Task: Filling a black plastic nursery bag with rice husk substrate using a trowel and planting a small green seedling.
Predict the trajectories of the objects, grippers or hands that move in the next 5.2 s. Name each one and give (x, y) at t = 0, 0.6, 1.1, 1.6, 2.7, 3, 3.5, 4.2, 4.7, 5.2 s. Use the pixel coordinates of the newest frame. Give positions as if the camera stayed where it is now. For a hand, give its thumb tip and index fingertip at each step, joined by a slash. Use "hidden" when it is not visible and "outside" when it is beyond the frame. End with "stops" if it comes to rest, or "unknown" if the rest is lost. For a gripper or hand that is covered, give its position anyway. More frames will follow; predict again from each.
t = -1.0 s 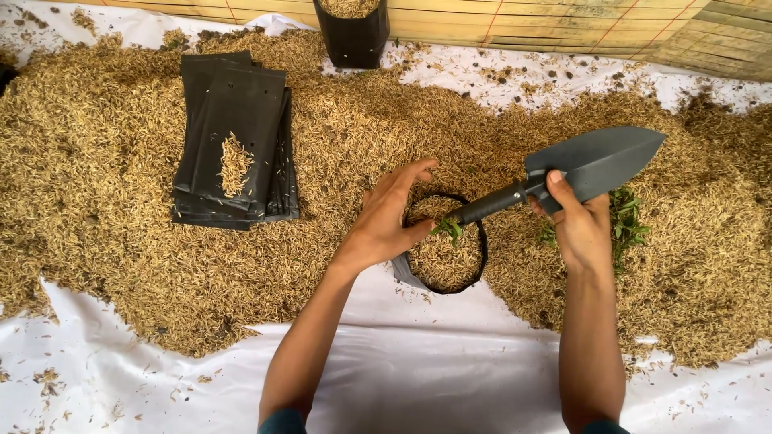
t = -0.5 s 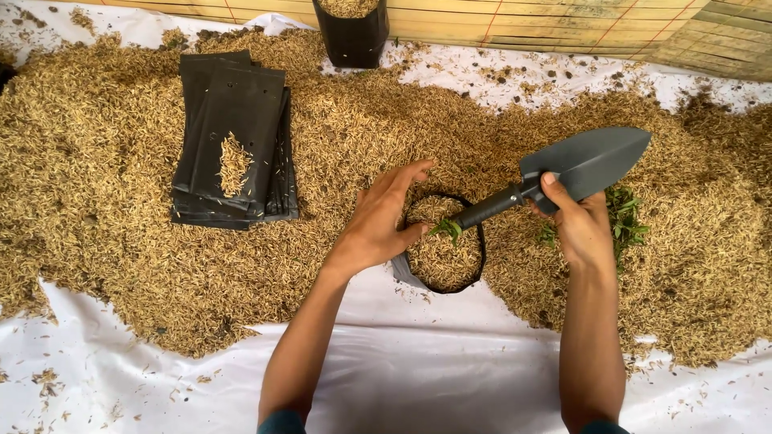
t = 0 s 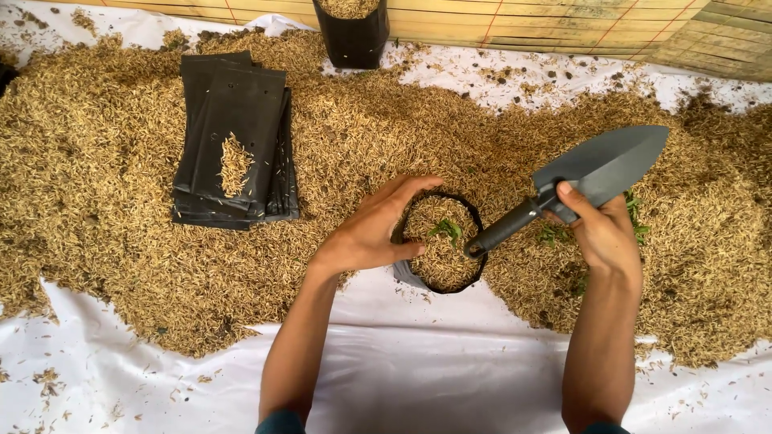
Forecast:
dark metal garden trowel: (572, 183) (563, 172) (534, 162) (520, 147) (447, 95) (452, 95) (562, 118) (519, 114) (502, 81) (461, 54)
left hand: (416, 252)/(442, 178) (410, 180)/(410, 173) (394, 174)/(406, 167) (414, 192)/(427, 180) (417, 195)/(425, 183) (416, 193)/(424, 180) (417, 197)/(424, 185) (417, 199)/(422, 184) (414, 199)/(420, 183) (416, 205)/(423, 187)
right hand: (560, 194)/(561, 167) (523, 191)/(530, 176) (529, 203)/(527, 162) (523, 181)/(537, 164) (466, 114)/(458, 101) (476, 95)/(464, 93) (594, 74)/(581, 61) (559, 125)/(534, 92) (540, 76)/(537, 72) (475, 71)/(481, 64)

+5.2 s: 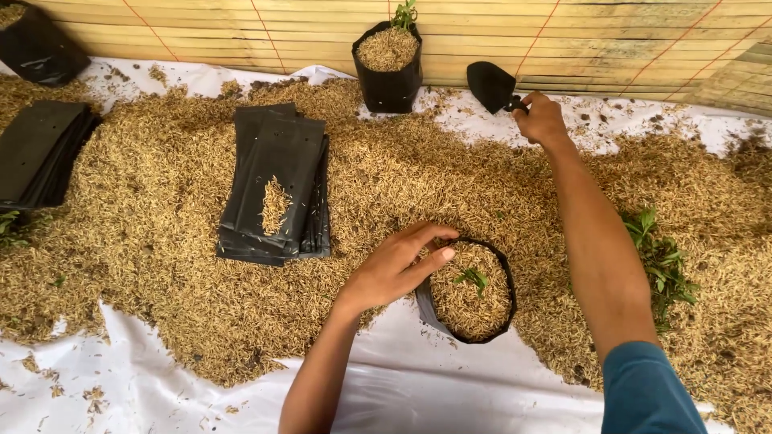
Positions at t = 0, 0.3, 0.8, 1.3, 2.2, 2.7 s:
dark metal garden trowel: (502, 96) (465, 121) (439, 130) (500, 138) (500, 143) (552, 165)
right hand: (516, 112)/(522, 105) (500, 127)/(492, 121) (465, 137)/(455, 130) (523, 140)/(523, 130) (523, 147)/(520, 143) (602, 158)/(598, 146)

